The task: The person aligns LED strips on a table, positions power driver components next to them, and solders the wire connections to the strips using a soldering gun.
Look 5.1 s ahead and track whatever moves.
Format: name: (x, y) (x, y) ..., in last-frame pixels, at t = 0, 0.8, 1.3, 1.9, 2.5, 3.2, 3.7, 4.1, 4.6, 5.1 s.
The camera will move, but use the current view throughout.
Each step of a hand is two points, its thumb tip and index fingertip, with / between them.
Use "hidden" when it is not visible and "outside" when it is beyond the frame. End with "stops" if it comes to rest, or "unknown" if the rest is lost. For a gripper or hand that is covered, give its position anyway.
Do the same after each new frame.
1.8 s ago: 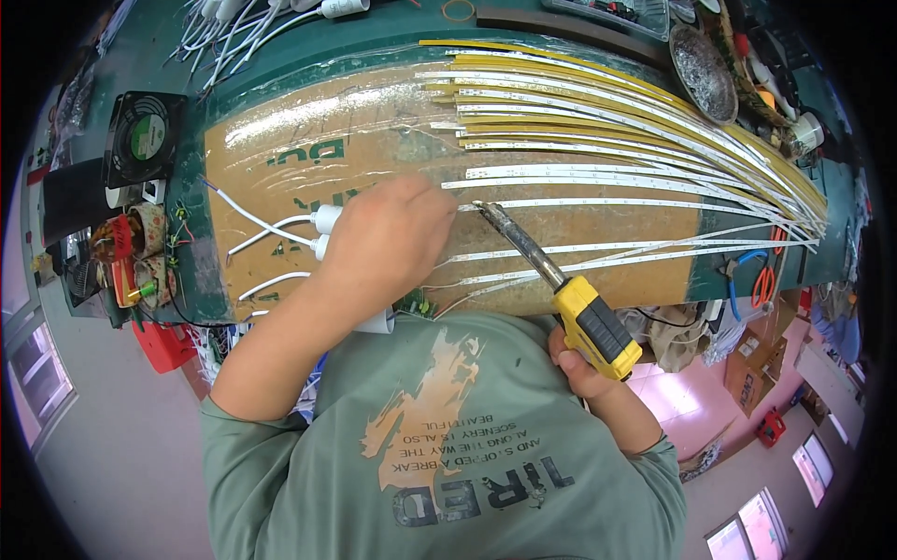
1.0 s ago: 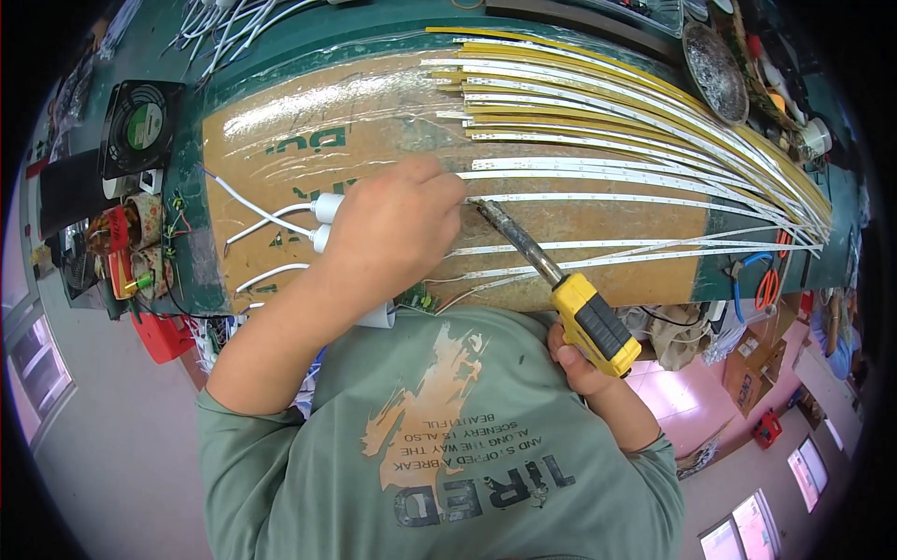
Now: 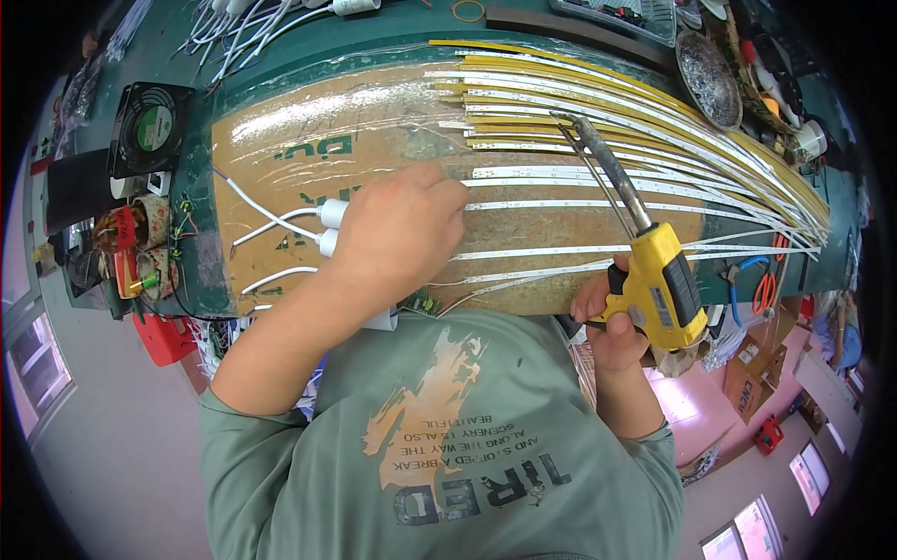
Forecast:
yellow soldering gun: (655, 255) (651, 254) (649, 256) (644, 250) (646, 251) (647, 254) (602, 265) (567, 273) stops
LED driver with white cap: (334, 213) (332, 213) (351, 229) (362, 232) (362, 232) (362, 232) hidden hidden hidden hidden
LED driver with white cap: (356, 4) (356, 4) (356, 4) outside (279, 168) (281, 159) (316, 162) (323, 159) stops
white LED strip: (617, 204) (617, 204) (591, 256) (622, 235) stops
left hand: (451, 210)/(449, 208) (447, 209)/(446, 206) (445, 277)/(449, 265) (373, 8)/outside (346, 171)/(349, 140) (369, 153)/(377, 141) (408, 191)/(424, 178) (422, 194)/(435, 185) stops
right hand: (615, 322)/(611, 248) (612, 320)/(608, 248) (609, 320)/(607, 248) (603, 310)/(607, 245) (605, 315)/(607, 245) (605, 314)/(606, 245) (565, 336)/(565, 311) (543, 350)/(550, 310) (544, 341)/(550, 297) (547, 341)/(552, 297)

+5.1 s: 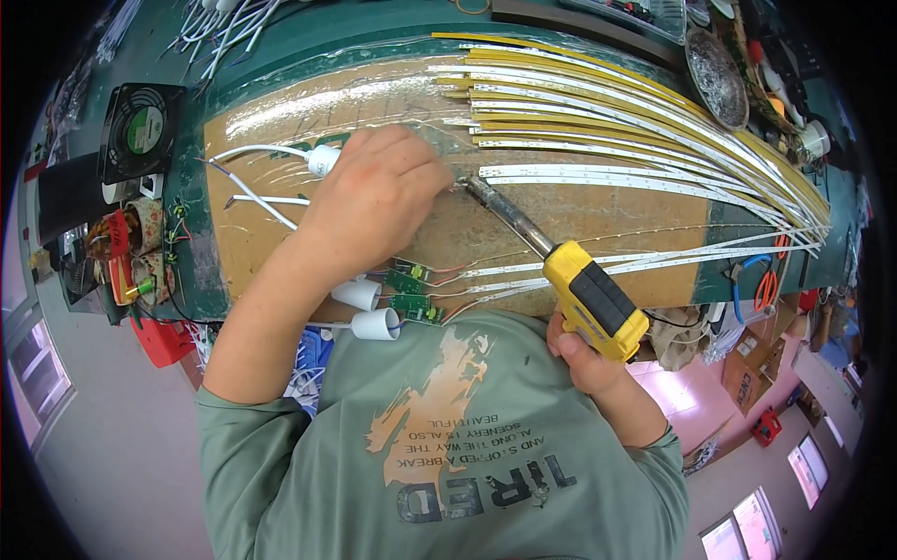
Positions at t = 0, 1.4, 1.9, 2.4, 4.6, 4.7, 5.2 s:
yellow soldering gun: (570, 267) (577, 278) (573, 275) (573, 276) (572, 275) (579, 276) (592, 276)
right hand: (553, 341)/(557, 296) (552, 346)/(558, 315) (551, 344)/(557, 312) (550, 343)/(555, 310) (548, 344)/(553, 318) (549, 344)/(553, 319) (559, 342)/(560, 334)

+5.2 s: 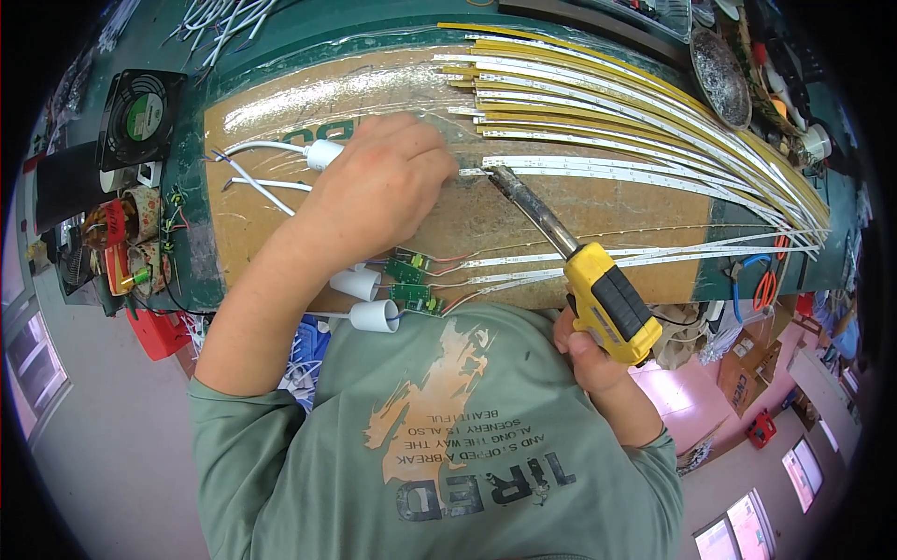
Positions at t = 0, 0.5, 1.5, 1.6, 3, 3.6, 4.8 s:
yellow soldering gun: (593, 270) (584, 269) (576, 264) (576, 264) (774, 251) (695, 237) (670, 248)
LED driver with white cap: (324, 154) (323, 155) (323, 159) (323, 159) (320, 159) (325, 155) (353, 174)
white LED strip: (624, 176) (624, 176) (624, 176) (624, 176) (624, 176) (624, 176) (621, 221)
left hand: (434, 182)/(444, 174) (436, 181)/(443, 176) (441, 174)/(444, 172) (442, 174)/(444, 172) (434, 177)/(436, 174) (441, 174)/(440, 168) (465, 208)/(486, 172)
right hand: (559, 336)/(560, 328) (555, 337)/(562, 298) (555, 333)/(561, 286) (555, 334)/(562, 286) (719, 271)/(733, 229) (665, 301)/(648, 229) (634, 311)/(624, 235)

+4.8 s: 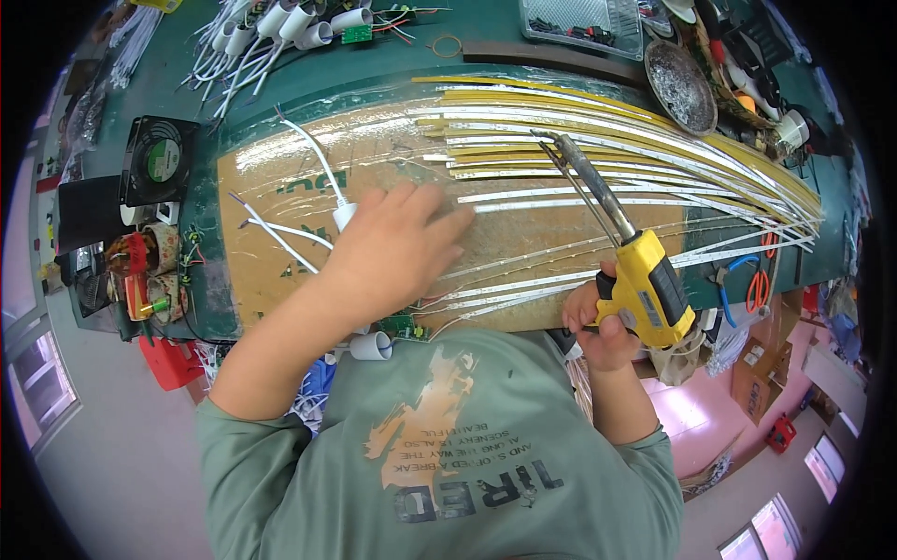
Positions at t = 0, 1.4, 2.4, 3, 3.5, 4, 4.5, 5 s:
yellow soldering gun: (641, 260) (634, 256) (578, 290) (563, 282) (564, 282) (573, 285) stops
LED driver with white cap: (350, 20) (349, 141) (358, 171) stops
left hand: (446, 243)/(462, 209) (409, 206)/(421, 192) (430, 221)/(442, 208) (432, 224)/(443, 213) (437, 222)/(438, 219) (434, 221)/(446, 211) stops
right hand: (609, 324)/(597, 254) (601, 322)/(591, 252) (551, 359)/(555, 324) (547, 349)/(554, 307) (547, 349)/(554, 304) (552, 352)/(555, 335) (551, 350)/(560, 302) (550, 349)/(556, 325)

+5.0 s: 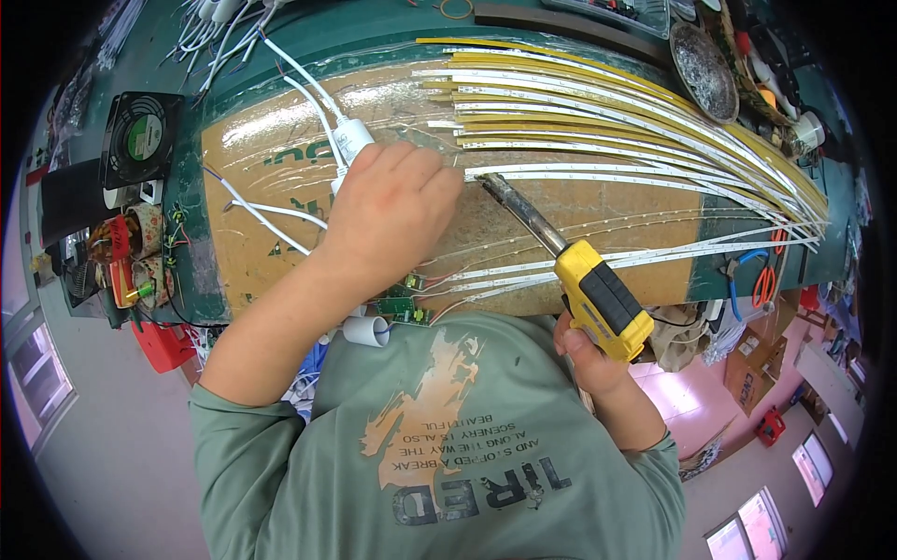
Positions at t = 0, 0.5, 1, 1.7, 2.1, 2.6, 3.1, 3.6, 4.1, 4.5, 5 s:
yellow soldering gun: (582, 267) (581, 266) (577, 268) (601, 271) (594, 269) (597, 269) (598, 269) (596, 266) (596, 266) (596, 266) (588, 267)
left hand: (437, 194)/(449, 185) (446, 190)/(449, 181) (447, 186)/(447, 180) (450, 183)/(449, 178) (449, 183)/(446, 179) (449, 184)/(446, 180) (446, 188)/(449, 176) (430, 185)/(446, 163) (456, 173)/(453, 159) (457, 184)/(458, 175) (453, 184)/(456, 173)
right hand: (556, 335)/(563, 309) (556, 334)/(561, 320) (556, 337)/(563, 305) (571, 338)/(570, 326) (569, 336)/(573, 319) (570, 335)/(576, 311) (571, 332)/(574, 317) (570, 331)/(581, 283) unknown

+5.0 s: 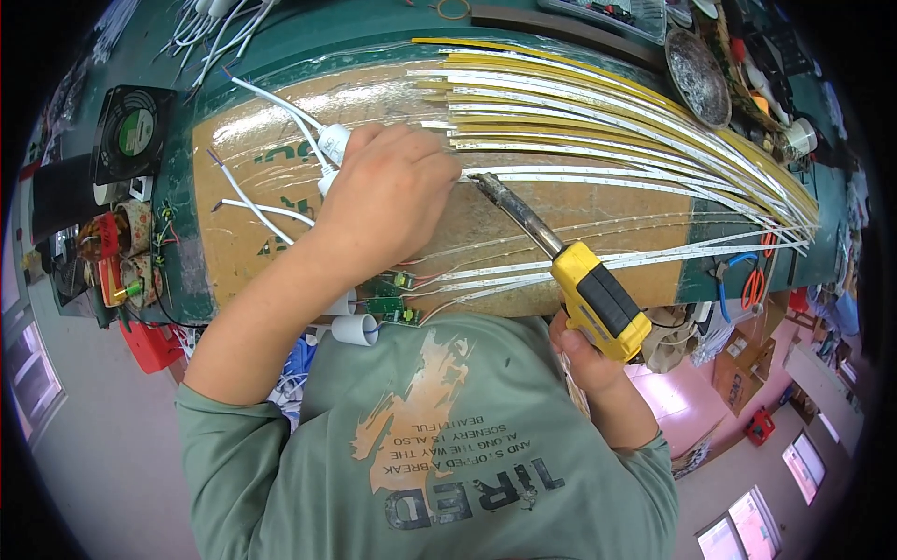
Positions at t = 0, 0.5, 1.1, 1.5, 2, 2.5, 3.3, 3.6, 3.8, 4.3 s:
yellow soldering gun: (577, 269) (575, 268) (576, 265) (589, 267) (763, 258) (681, 236) (633, 257) (631, 257) stops
LED driver with white cap: (327, 183) (327, 183) (327, 183) (327, 183) (327, 183) (327, 183) (327, 183) (317, 191) (311, 196) (328, 208)
LED driver with white cap: (334, 141) (334, 142) (334, 142) (334, 141) (330, 145) (335, 142) (334, 142) (326, 144) (337, 182) (357, 198)
white LED strip: (610, 181) (610, 181) (610, 181) (610, 181) (610, 181) (610, 181) (610, 181) (611, 185) (584, 202) (585, 208)
left hand: (445, 185)/(448, 174) (445, 185)/(448, 174) (444, 184)/(449, 174) (446, 183)/(449, 175) (437, 183)/(442, 177) (443, 181)/(445, 176) (442, 188)/(443, 176) (418, 200)/(418, 181) (423, 246)/(421, 227) (372, 22)/outside
right hand: (551, 334)/(560, 315) (552, 334)/(558, 311) (552, 331)/(558, 314) (561, 335)/(560, 321) (705, 268)/(719, 230) (655, 297)/(635, 230) (596, 327)/(590, 249) stops

